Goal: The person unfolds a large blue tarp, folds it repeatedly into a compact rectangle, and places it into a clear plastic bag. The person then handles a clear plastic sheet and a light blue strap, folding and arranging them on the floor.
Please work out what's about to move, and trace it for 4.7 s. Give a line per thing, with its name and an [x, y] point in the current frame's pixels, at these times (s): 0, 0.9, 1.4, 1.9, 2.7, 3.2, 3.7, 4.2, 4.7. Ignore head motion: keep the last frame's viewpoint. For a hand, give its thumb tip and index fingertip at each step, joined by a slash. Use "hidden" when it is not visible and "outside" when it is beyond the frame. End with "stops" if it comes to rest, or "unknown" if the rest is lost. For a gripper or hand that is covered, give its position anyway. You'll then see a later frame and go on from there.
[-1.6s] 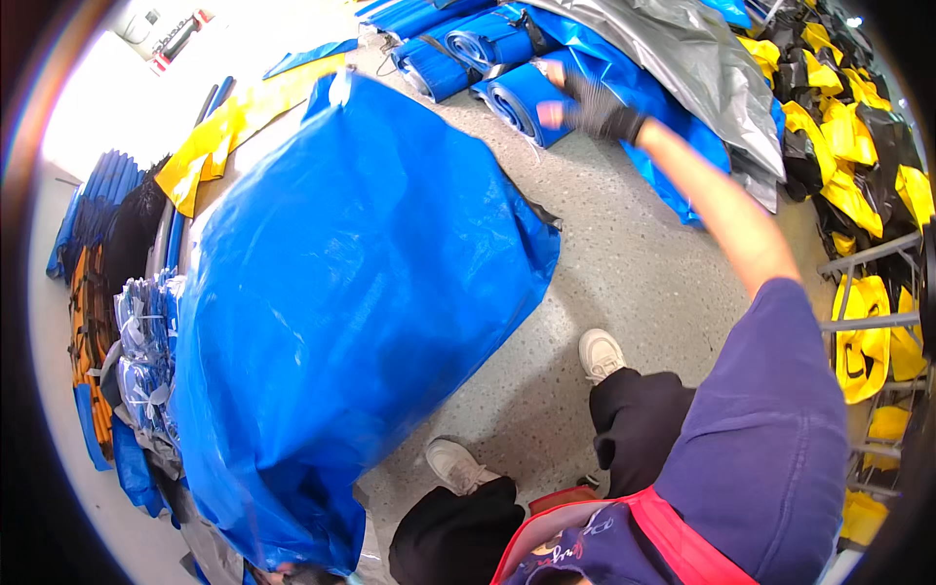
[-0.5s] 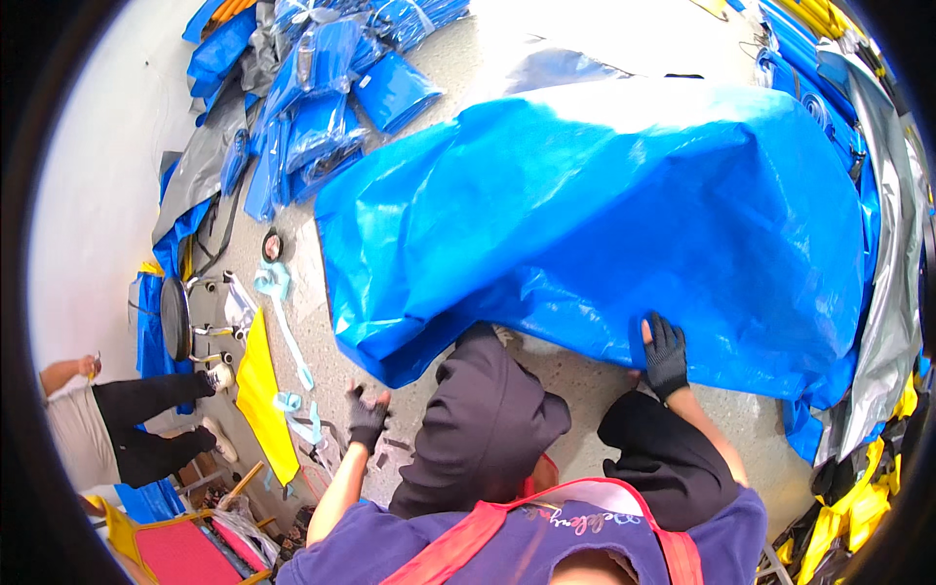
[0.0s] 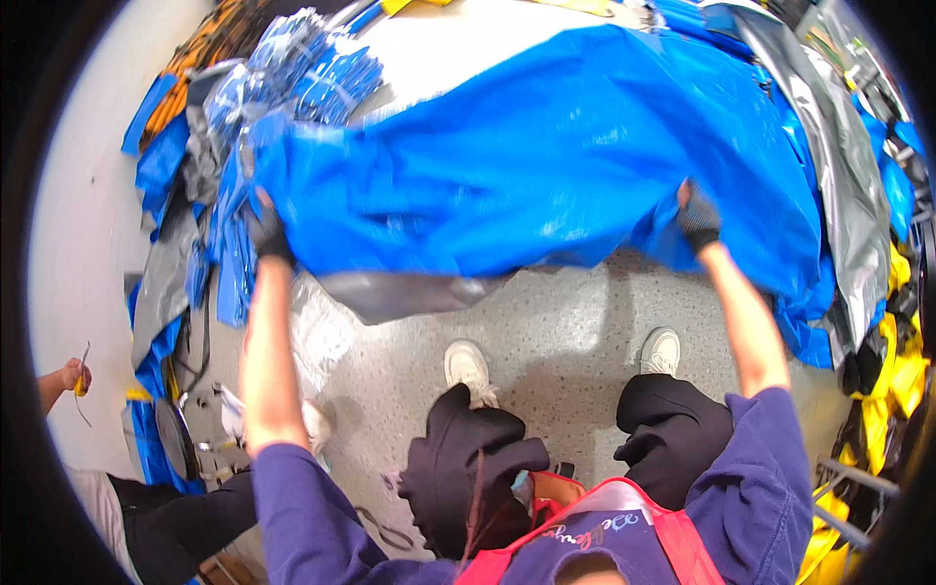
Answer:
large blue tarp with silver lining: [541, 175] [649, 315] [715, 231] [769, 175] [551, 227] [532, 211] [565, 254] [598, 259] [624, 237]
left hand: [277, 208]/[254, 194] [520, 236]/[488, 189] [649, 322]/[600, 216] [547, 142]/[546, 125] [321, 370]/[309, 357] [324, 191]/[284, 197] [245, 288]/[228, 291] [465, 202]/[471, 185] [409, 145]/[391, 127]
right hand: [681, 186]/[683, 179] [630, 310]/[667, 162] unknown

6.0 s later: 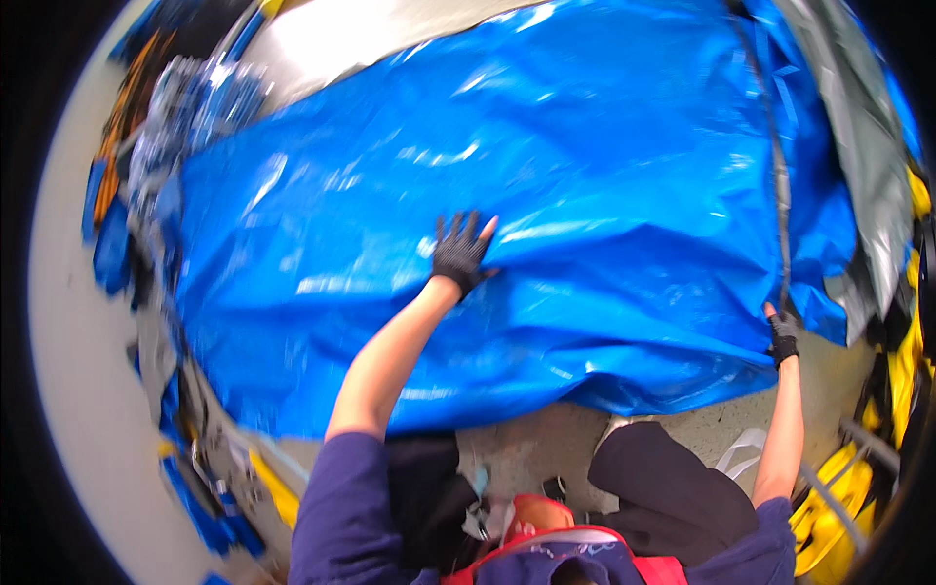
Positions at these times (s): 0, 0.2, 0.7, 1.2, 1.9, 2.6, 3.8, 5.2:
large blue tarp with silver lining: [490, 212] [466, 237] [489, 274] [416, 310] [390, 271] [582, 241] [494, 340] [558, 294]
left hand: [497, 269]/[494, 218] [474, 324]/[469, 277] [270, 397]/[282, 386] [270, 426]/[290, 419] [241, 402]/[243, 403] [440, 407]/[429, 352] [365, 453]/[376, 434] [501, 188]/[493, 145]
right hand: [766, 306]/[772, 308] [802, 298]/[824, 300] [753, 365]/[748, 374] [684, 383]/[707, 349] [538, 369]/[577, 325] [692, 359]/[698, 343] [675, 463]/[661, 451] [620, 197]/[620, 183]

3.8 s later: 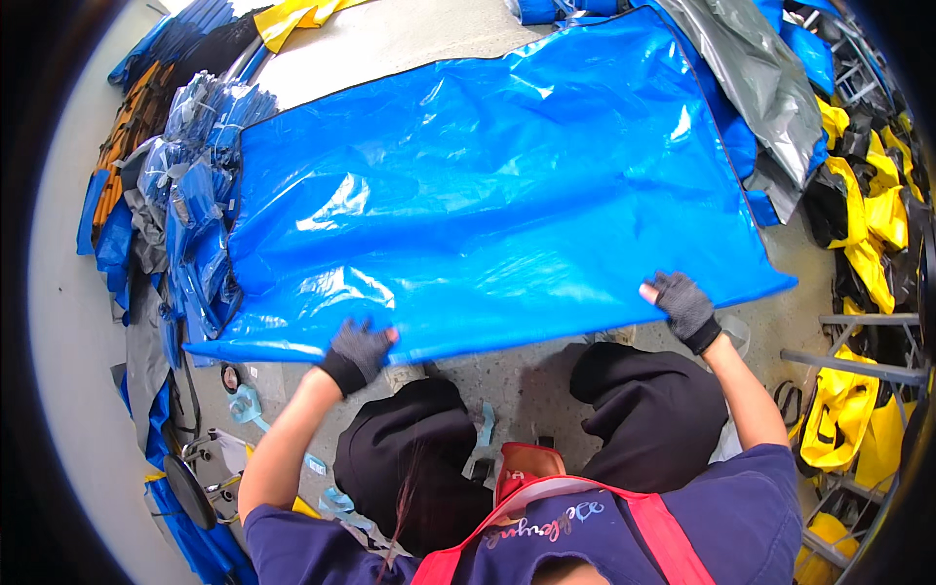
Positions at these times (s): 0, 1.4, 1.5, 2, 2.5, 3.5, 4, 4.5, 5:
large blue tarp with silver lining: [490, 205] [528, 227] [525, 228] [521, 221] [506, 228] [537, 220] [566, 149] [567, 253] [674, 247]
left hand: [382, 360]/[391, 339] [473, 159]/[464, 132] [469, 159]/[458, 134] [470, 152]/[471, 128] [404, 176]/[392, 174] [385, 198]/[386, 184] [343, 204]/[379, 185] [369, 299]/[397, 285] [606, 285]/[636, 236]
right hand: [659, 303]/[641, 288] [560, 150]/[558, 144] [555, 136]/[555, 130] [572, 127]/[573, 122] [574, 124]/[575, 117] [654, 139]/[659, 131] [700, 257]/[674, 229] [572, 333]/[573, 326] [764, 318]/[743, 312]

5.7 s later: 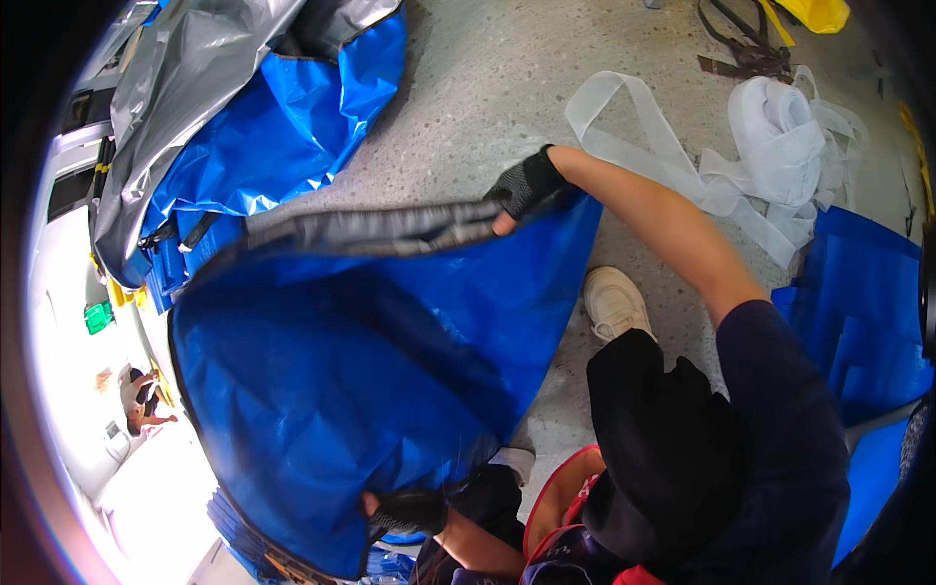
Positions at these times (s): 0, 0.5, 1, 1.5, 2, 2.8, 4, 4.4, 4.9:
large blue tarp with silver lining: [366, 380] [402, 347] [426, 303] [443, 302] [453, 319] [437, 363] [369, 565] [355, 551] [367, 555]
left hand: [384, 501]/[359, 484] [474, 446]/[429, 448] [538, 314]/[491, 282] [538, 294]/[502, 270] [579, 355]/[563, 332] [396, 491]/[370, 493] [356, 580]/[337, 579] [351, 553]/[353, 548] [357, 557]/[352, 548]
right hand: [498, 230]/[489, 207] [441, 236]/[437, 229] [479, 163]/[488, 166] [573, 187]/[574, 165] [619, 161]/[631, 153] [486, 260]/[457, 231] [323, 575]/[319, 570] [255, 572]/[243, 565] [352, 566]/[344, 543]

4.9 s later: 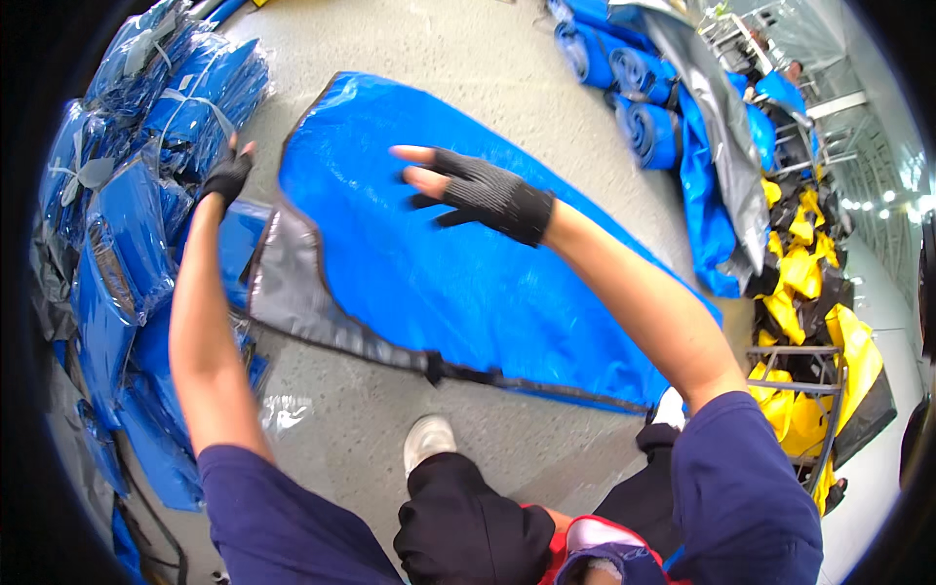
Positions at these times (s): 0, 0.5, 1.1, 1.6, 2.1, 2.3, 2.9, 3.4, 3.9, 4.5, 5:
large blue tarp with silver lining: [468, 263] [491, 268] [473, 279] [503, 298] [514, 307] [507, 312] [558, 317] [547, 345] [533, 363] [518, 353] [517, 382]
left hand: [241, 176]/[263, 166] [297, 265]/[300, 275] [250, 292]/[249, 296] [289, 290]/[251, 272] [270, 269]/[250, 253] [262, 249]/[248, 234] [460, 375]/[476, 361] [543, 370]/[563, 348] [452, 380]/[469, 365] [272, 400]/[265, 382] [300, 416]/[289, 415]
right hand: [409, 198]/[401, 173] [367, 343]/[366, 277] [288, 331]/[282, 301] [499, 350]/[518, 322] [574, 320]/[606, 303] [544, 358]/[569, 325] [554, 411]/[565, 382] [602, 432]/[588, 425] [611, 325]/[609, 319] [609, 326]/[613, 318] [606, 338]/[609, 331]

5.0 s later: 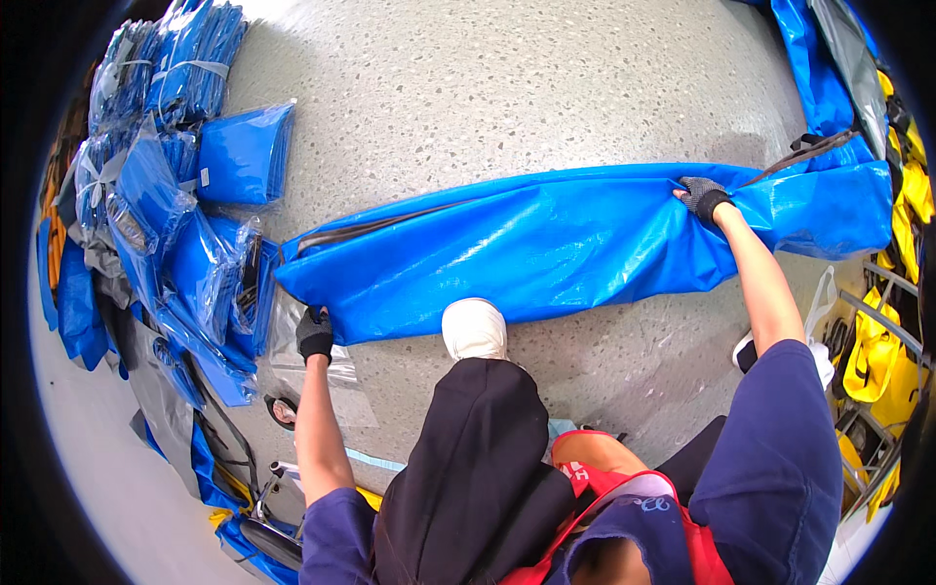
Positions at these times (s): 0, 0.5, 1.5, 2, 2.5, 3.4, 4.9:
large blue tarp with silver lining: [556, 246] [558, 241] [805, 251] [797, 277] [825, 286] [787, 281] [717, 256]
left hand: [322, 306]/[315, 307] [382, 230]/[360, 212] [736, 245]/[722, 236] [759, 303]/[767, 278] [830, 305]/[840, 276] [784, 292]/[790, 287] [657, 200]/[641, 194]
right hand: [673, 192]/[679, 185] [669, 193]/[679, 182] [870, 315]/[866, 311] [845, 252]/[849, 241] [847, 299]/[840, 282] [834, 280]/[825, 280] [768, 276]/[775, 241]

